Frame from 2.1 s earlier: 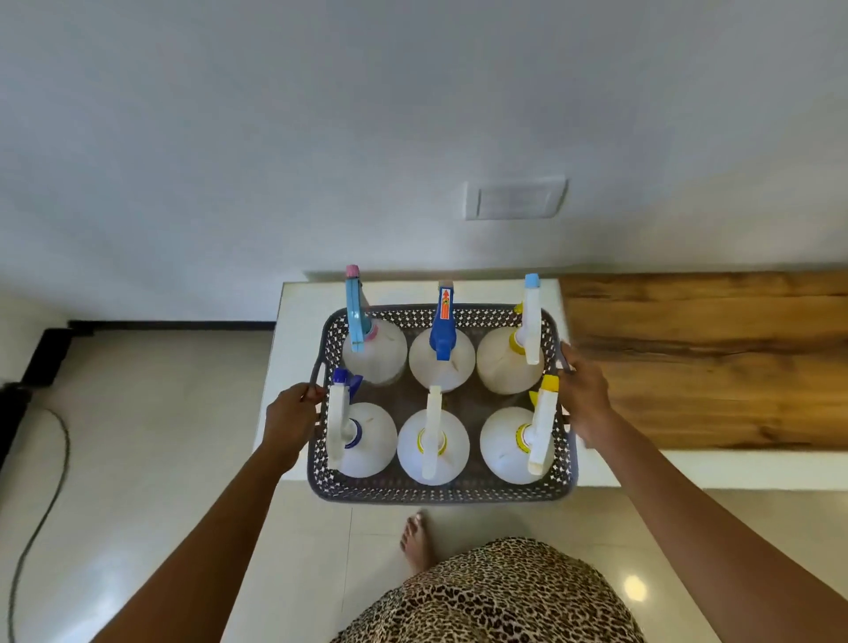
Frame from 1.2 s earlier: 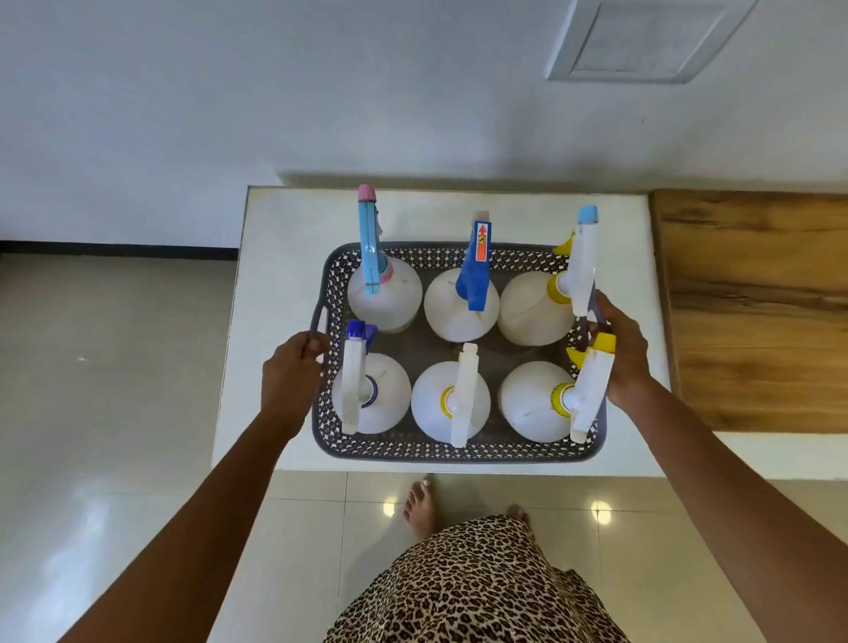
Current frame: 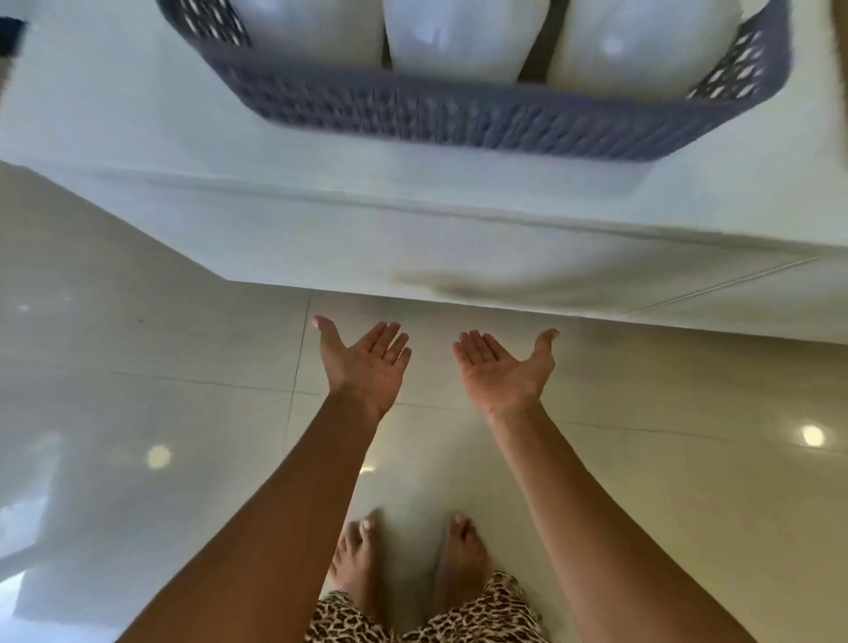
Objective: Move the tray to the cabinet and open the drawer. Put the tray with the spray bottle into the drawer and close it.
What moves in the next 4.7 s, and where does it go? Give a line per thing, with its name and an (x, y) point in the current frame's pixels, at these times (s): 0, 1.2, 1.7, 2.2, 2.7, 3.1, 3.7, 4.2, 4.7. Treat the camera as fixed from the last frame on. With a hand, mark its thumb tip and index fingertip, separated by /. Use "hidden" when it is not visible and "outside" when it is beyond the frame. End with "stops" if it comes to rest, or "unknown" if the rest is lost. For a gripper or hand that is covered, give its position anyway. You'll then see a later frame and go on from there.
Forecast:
gray basket tray with six spray bottles: (470, 60) (470, 60) (470, 60) (470, 60) (470, 60) (470, 60) (470, 60) (470, 60) (479, 39)
white cabinet drawer: (437, 252) (424, 250) (426, 382) (429, 401) (429, 440) (425, 441) (422, 452) stops
left hand: (326, 313)/(392, 327) (339, 338)/(381, 353) (342, 549)/(258, 510) outside/(292, 550) outside outside outside/(189, 521) outside outside
right hand: (547, 323)/(479, 336) (527, 358)/(462, 342) (427, 599)/(537, 554) (414, 628)/(493, 542) outside outside outside/(562, 534) outside outside

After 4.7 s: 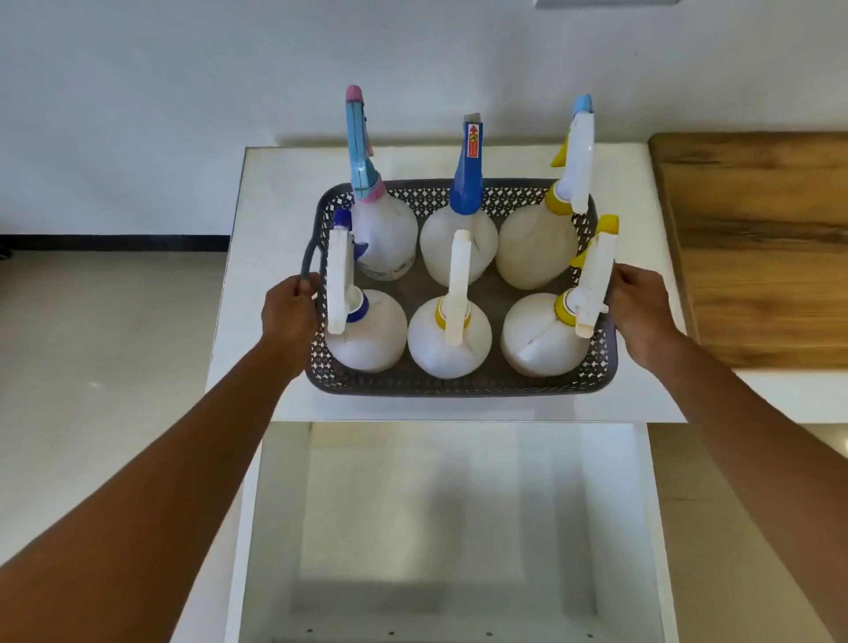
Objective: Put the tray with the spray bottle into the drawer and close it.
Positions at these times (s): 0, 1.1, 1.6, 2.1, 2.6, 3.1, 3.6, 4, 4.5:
gray basket tray with six spray bottles: (460, 288) (458, 528) (455, 557) (449, 507) (452, 505) (448, 517) stops
white cabinet drawer: (450, 530) (450, 530) (450, 530) (450, 530) (450, 530) (450, 530) (450, 530) (451, 517) (453, 497)
left hand: (311, 294)/(327, 288) (254, 559)/(278, 559) (296, 569)/(318, 559) (333, 529)/(348, 513) (343, 521)/(356, 507) (337, 560)/(334, 539) outside outside outside
right hand: (604, 267)/(591, 288) (637, 552)/(618, 552) (593, 570)/(582, 571) (554, 506)/(548, 510) (554, 509)/(545, 503) (561, 521)/(561, 518) outside outside outside

